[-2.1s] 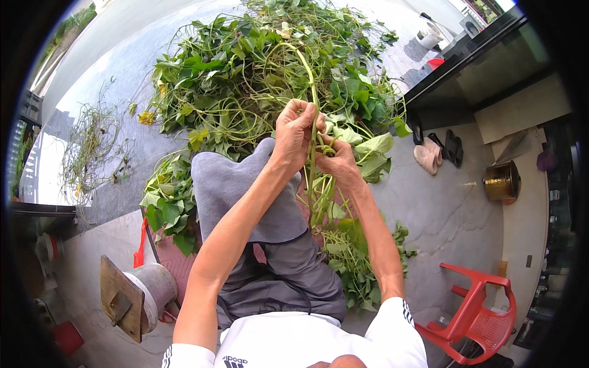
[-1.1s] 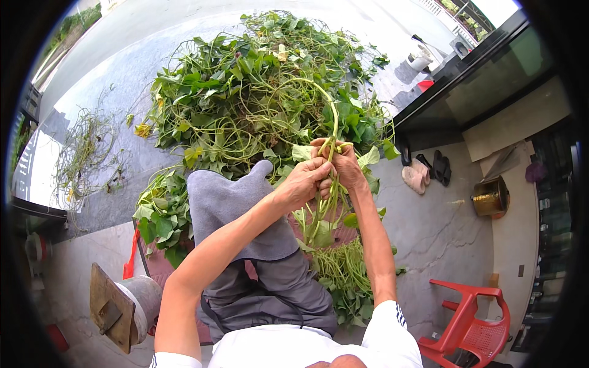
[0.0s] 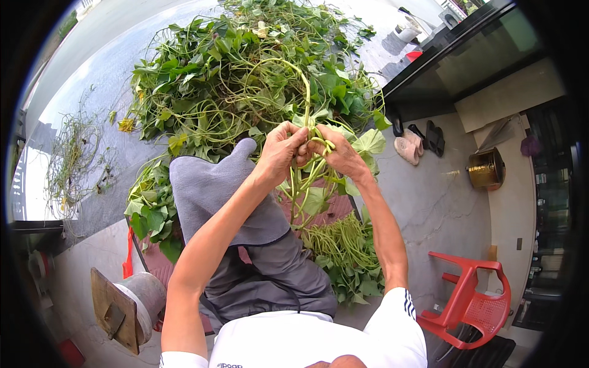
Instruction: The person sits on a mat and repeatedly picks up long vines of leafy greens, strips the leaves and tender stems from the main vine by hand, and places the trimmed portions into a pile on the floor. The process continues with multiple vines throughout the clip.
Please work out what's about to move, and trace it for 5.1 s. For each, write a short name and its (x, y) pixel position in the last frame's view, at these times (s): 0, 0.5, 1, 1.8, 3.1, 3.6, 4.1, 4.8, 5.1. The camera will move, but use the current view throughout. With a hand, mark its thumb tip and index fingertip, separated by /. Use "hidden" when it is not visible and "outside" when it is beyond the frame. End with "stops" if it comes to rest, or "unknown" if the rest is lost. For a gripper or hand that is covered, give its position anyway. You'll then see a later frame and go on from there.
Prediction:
long green vine stem: (307, 106) (306, 102) (285, 91) (296, 102) (295, 106) (305, 103) (290, 97) (319, 114) (320, 113)
bunch of leafy green stalks: (336, 147) (333, 146) (331, 139) (325, 148) (327, 142) (329, 138) (331, 145) (338, 140) (342, 136)
left hand: (304, 127)/(302, 135) (308, 123)/(305, 124) (282, 105)/(296, 106) (301, 120)/(305, 119) (300, 129)/(301, 133) (308, 127)/(308, 133) (287, 114)/(297, 116) (319, 143)/(322, 151) (316, 143)/(316, 152)
right hand: (309, 142)/(311, 138) (315, 131)/(321, 123) (309, 137)/(306, 127) (299, 155)/(300, 152) (311, 146)/(316, 134) (318, 134)/(326, 130) (310, 136)/(311, 120) (322, 131)/(327, 130) (324, 123)/(330, 118)

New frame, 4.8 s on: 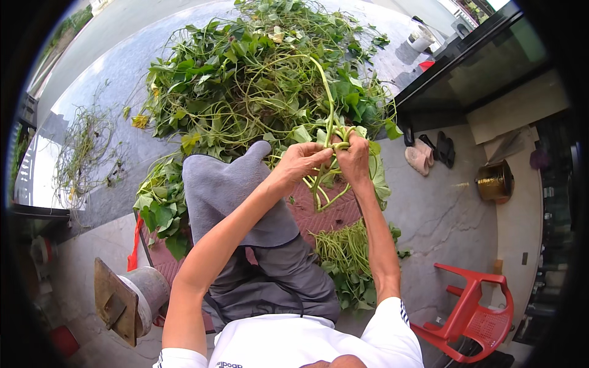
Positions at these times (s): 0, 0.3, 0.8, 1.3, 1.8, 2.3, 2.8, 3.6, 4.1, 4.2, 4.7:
long green vine stem: (330, 120) (331, 119) (334, 121) (320, 113) (322, 113) (316, 107) (316, 106) (328, 115) (341, 118) (326, 115) (328, 110)
bunch of leafy green stalks: (348, 145) (352, 142) (365, 135) (343, 155) (337, 152) (337, 139) (342, 149) (337, 153) (343, 151) (339, 156) (338, 164)
left hand: (330, 148)/(332, 156) (326, 148)/(326, 156) (326, 154)/(326, 159) (320, 137)/(325, 140) (320, 145)/(323, 144) (315, 134)/(317, 132) (314, 137)/(318, 130) (320, 152)/(316, 153) (323, 155)/(321, 161) (315, 141)/(314, 149) (314, 132)/(320, 138)
right hand: (333, 136)/(338, 136) (335, 129)/(341, 124) (359, 112)/(363, 110) (322, 159)/(329, 144) (329, 148)/(331, 141) (332, 127)/(331, 122) (326, 148)/(324, 133) (320, 148)/(323, 146) (320, 132)/(333, 139) (323, 150)/(327, 146) (320, 173)/(319, 162)

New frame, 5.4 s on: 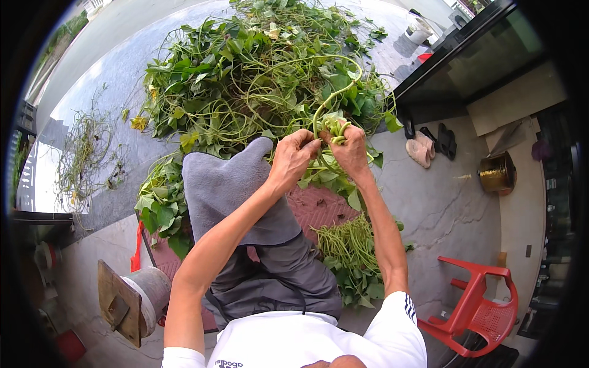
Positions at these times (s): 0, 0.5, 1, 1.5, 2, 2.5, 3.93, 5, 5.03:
long green vine stem: (319, 109) (288, 97) (224, 90) (216, 48) (248, 79) (236, 92) (269, 135) (267, 74) (271, 74)
bunch of leafy green stalks: (335, 143) (362, 132) (434, 165) (407, 155) (316, 112) (306, 143) (304, 119) (314, 118) (312, 114)
left hand: (318, 142)/(315, 147) (296, 118)/(299, 122) (219, 87)/(223, 88) (204, 44)/(211, 46) (261, 84)/(264, 87) (309, 119)/(303, 112) (301, 80)/(306, 85) (271, 60)/(277, 72) (274, 64)/(279, 76)
right hand: (323, 132)/(330, 131) (366, 105)/(374, 114) (488, 162)/(478, 164) (419, 135)/(420, 142) (280, 111)/(286, 112) (278, 147)/(283, 141) (292, 108)/(301, 94) (295, 102)/(306, 93) (292, 100)/(302, 88)

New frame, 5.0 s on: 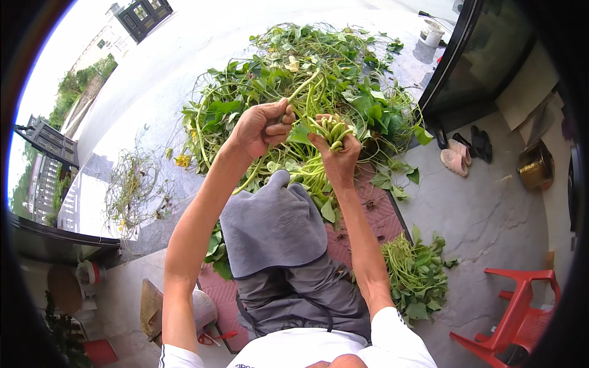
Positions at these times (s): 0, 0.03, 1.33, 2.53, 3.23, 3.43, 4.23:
long green vine stem: (281, 112) (284, 111) (248, 63) (269, 97) (273, 132) (261, 132) (273, 110)
bunch of leafy green stalks: (329, 145) (328, 142) (306, 177) (315, 134) (305, 131) (292, 140) (289, 148)
left hand: (282, 99)/(289, 109) (285, 102)/(291, 113) (262, 57)/(262, 61) (272, 94)/(277, 97) (285, 99)/(282, 118) (300, 109)/(285, 122) (284, 98)/(285, 110)
right hand: (311, 133)/(319, 124) (308, 131)/(315, 120) (290, 168)/(291, 165) (308, 121)/(311, 114) (289, 122)/(289, 126) (273, 134)/(278, 137) (267, 140)/(275, 144)

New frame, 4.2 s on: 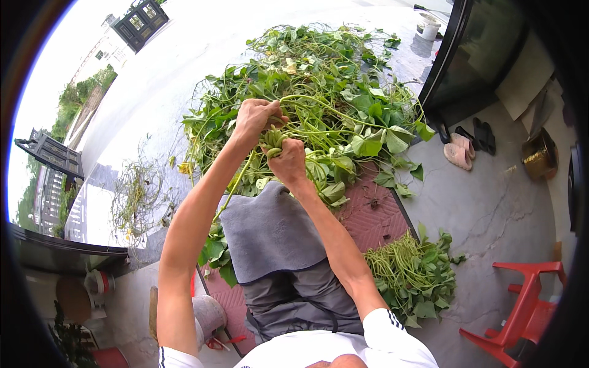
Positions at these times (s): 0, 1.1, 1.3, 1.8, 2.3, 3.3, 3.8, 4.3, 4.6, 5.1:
long green vine stem: (269, 115) (275, 107) (276, 112) (273, 117) (284, 158) (264, 115) (302, 143) (294, 145) (298, 119) (274, 97)
bunch of leafy green stalks: (287, 152) (293, 131) (297, 136) (325, 140) (319, 151) (339, 177) (334, 154) (312, 157) (307, 157) (328, 176)
left hand: (279, 102)/(281, 114) (280, 98)/(288, 106) (281, 103)/(286, 111) (277, 115)/(279, 121) (296, 132)/(304, 155) (259, 123)/(268, 132) (295, 144)/(298, 161) (283, 131)/(293, 148) (300, 117)/(306, 130) (280, 100)/(284, 107)
right hand: (265, 145)/(273, 149) (284, 124)/(286, 112) (284, 135)/(287, 128) (311, 132)/(319, 126) (310, 150)/(315, 140) (329, 167)/(337, 161) (318, 145)/(326, 133) (293, 155)/(302, 142) (291, 153)/(298, 142) (319, 169)/(327, 167)

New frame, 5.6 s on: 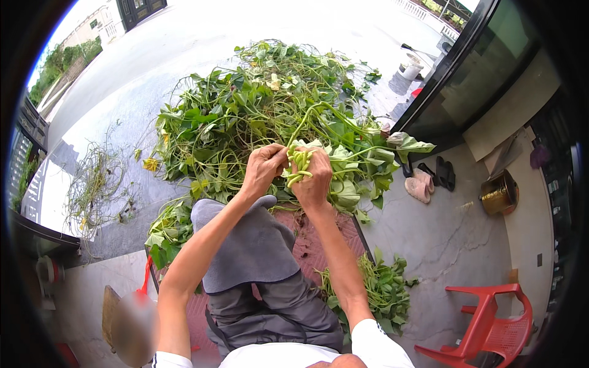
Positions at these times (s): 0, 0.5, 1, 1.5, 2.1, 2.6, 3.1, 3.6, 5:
long green vine stem: (287, 145) (264, 135) (237, 158) (219, 123) (222, 117) (232, 155) (309, 141) (274, 154) (247, 159)
bunch of leafy green stalks: (306, 168) (310, 188) (316, 165) (309, 191) (308, 198) (313, 179) (338, 156) (458, 227) (371, 283)
left hand: (287, 148)/(291, 154) (263, 138)/(264, 143) (263, 163)/(263, 158) (264, 153)/(271, 148) (264, 155)/(272, 151) (277, 173)/(270, 176) (293, 137)/(293, 136) (271, 158)/(269, 156) (242, 163)/(243, 168)
right hand: (293, 159)/(297, 151) (299, 175)/(308, 170) (300, 161)/(297, 144) (302, 180)/(299, 170) (300, 187)/(297, 182) (296, 159)/(300, 162) (352, 118)/(349, 123) (463, 192)/(466, 196) (378, 259)/(380, 268)

